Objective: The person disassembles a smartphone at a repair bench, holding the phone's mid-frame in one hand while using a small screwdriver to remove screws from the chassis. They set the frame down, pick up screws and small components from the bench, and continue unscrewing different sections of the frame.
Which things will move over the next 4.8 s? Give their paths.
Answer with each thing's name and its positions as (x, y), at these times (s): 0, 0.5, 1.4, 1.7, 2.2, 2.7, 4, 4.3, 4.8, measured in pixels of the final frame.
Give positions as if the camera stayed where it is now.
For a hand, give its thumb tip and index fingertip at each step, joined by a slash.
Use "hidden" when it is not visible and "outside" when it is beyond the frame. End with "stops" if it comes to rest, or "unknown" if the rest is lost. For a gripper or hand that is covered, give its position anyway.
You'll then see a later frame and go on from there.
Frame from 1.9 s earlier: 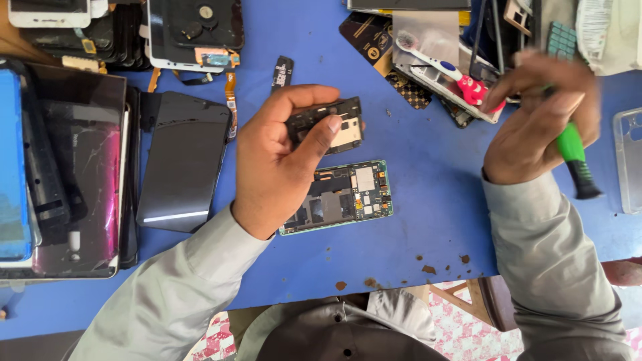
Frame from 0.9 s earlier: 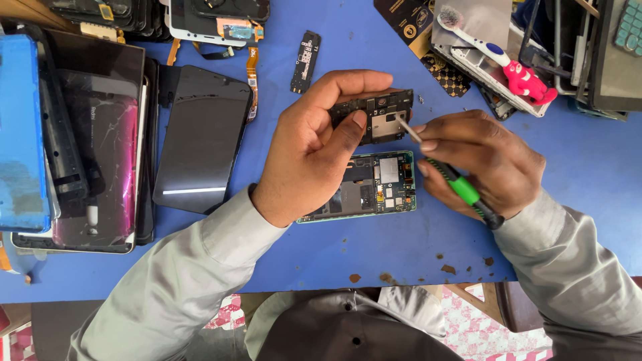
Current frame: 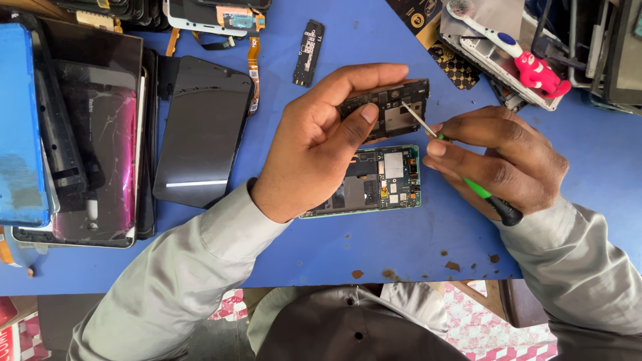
black phone mid-frame: (386, 111) (394, 116) (399, 119) (401, 123) (398, 126) (400, 133) stops
green and black screwdriver: (465, 173) (460, 173) (482, 172) (480, 169) (477, 168) (495, 155) (484, 175) (484, 170) (476, 177)
left hand: (378, 109)/(398, 82) (380, 119)/(404, 84) (375, 127)/(406, 94) (384, 127)/(409, 98) (381, 127)/(410, 94) (372, 135)/(410, 98) (369, 139)/(393, 102) (369, 133)/(399, 98) (376, 133)/(402, 99)
right hand: (416, 156)/(430, 144) (424, 157)/(435, 136) (452, 152)/(452, 137) (449, 149)/(451, 133) (442, 145)/(448, 130) (455, 131)/(449, 130) (447, 154)/(445, 132) (448, 143)/(442, 136) (433, 167)/(438, 140)

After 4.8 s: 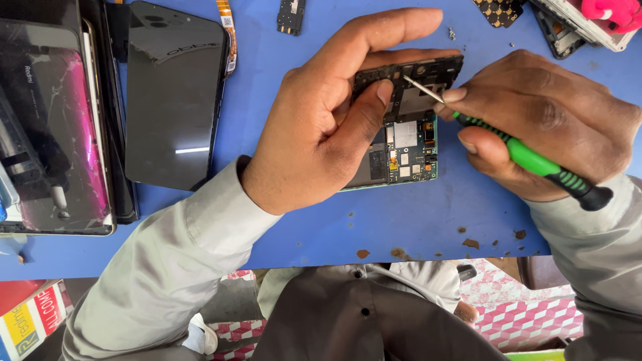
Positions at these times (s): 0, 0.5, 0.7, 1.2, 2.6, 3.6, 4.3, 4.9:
green and black screwdriver: (510, 144) (513, 143) (506, 149) (506, 151) (496, 151) (502, 148) (497, 147) (557, 161)
left hand: (379, 89)/(413, 40) (382, 90)/(414, 41) (381, 89)/(414, 38) (384, 90)/(413, 37) (382, 85)/(415, 30) (384, 86)/(413, 34) (381, 85)/(409, 30) (387, 88)/(413, 24)
right hand: (452, 132)/(461, 95) (456, 137)/(469, 98) (455, 143)/(465, 105) (448, 163)/(462, 111) (441, 130)/(455, 102) (440, 131)/(461, 100) (440, 136)/(456, 104) (507, 137)/(509, 103)

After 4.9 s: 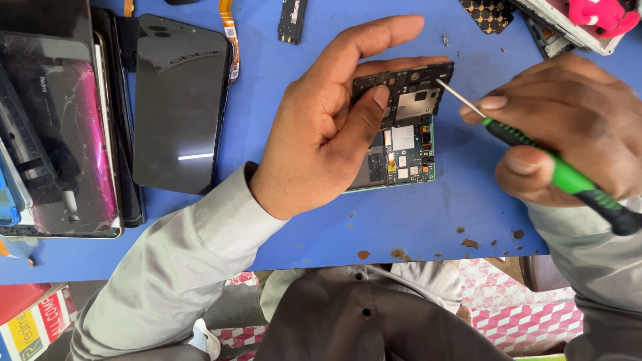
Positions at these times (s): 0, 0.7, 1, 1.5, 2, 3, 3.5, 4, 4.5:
green and black screwdriver: (548, 161) (570, 150) (567, 152) (557, 151) (558, 151) (524, 158) (486, 147) (483, 151) (488, 146)
left hand: (384, 94)/(408, 34) (387, 92)/(409, 22) (383, 92)/(409, 22) (380, 90)/(404, 21) (378, 91)/(399, 30) (384, 93)/(403, 36) (379, 95)/(405, 44) stops
right hand: (499, 139)/(501, 106) (561, 150)/(536, 99) (554, 154)/(535, 101) (528, 132)/(509, 99) (531, 135)/(510, 96) (475, 148)/(488, 115) (428, 133)/(468, 111) (430, 130)/(457, 117) (433, 124)/(466, 111)

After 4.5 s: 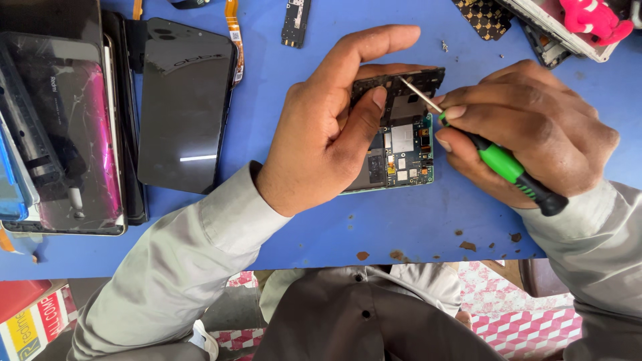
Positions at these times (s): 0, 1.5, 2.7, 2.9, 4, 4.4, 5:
left hand: (380, 92)/(401, 49) (381, 91)/(406, 37) (375, 103)/(405, 46) (379, 95)/(408, 43) (379, 96)/(403, 46) (381, 95)/(403, 49) (381, 98)/(404, 51)

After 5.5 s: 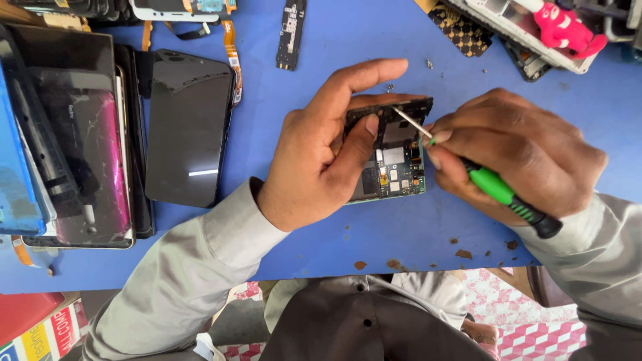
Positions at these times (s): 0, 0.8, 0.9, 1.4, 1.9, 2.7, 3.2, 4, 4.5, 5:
green and black screwdriver: (475, 172) (471, 185) (480, 179) (479, 177) (475, 178) (469, 180) (457, 189) (473, 184) (489, 161) (485, 184)
left hand: (371, 119)/(392, 71) (372, 125)/(399, 68) (373, 124)/(402, 67) (377, 123)/(403, 67) (373, 123)/(401, 65) (373, 120)/(399, 59) (370, 119)/(393, 60) (377, 122)/(400, 66) (373, 123)/(391, 72) (373, 128)/(394, 73)
right hand: (423, 142)/(446, 137) (422, 156)/(448, 144) (428, 155)/(455, 143) (427, 151)/(450, 139) (425, 147)/(450, 137) (421, 149)/(446, 140) (415, 151)/(433, 145) (421, 152)/(445, 140) (422, 157)/(453, 125) (426, 170)/(457, 144)

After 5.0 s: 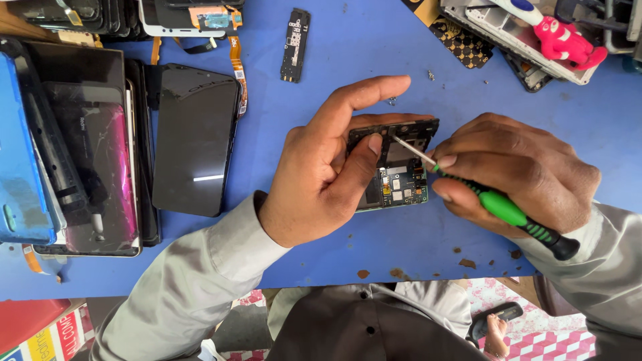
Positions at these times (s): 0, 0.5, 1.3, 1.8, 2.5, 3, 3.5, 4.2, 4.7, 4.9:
black phone mid-frame: (393, 142) (394, 140) (393, 139) (390, 136) (390, 136) (389, 136) (390, 133) (391, 136) (396, 129) (394, 129)
green and black screwdriver: (485, 198) (484, 203) (473, 204) (460, 210) (453, 210) (447, 214) (454, 210) (459, 211) (477, 201) (496, 178)
right hand: (427, 183)/(457, 158) (425, 185)/(456, 162) (416, 185)/(444, 165) (415, 181)/(432, 165) (404, 175)/(427, 164) (399, 182)/(421, 168) (405, 178)/(428, 166) (405, 179)/(431, 164) (414, 174)/(446, 154) (432, 159)/(454, 143)

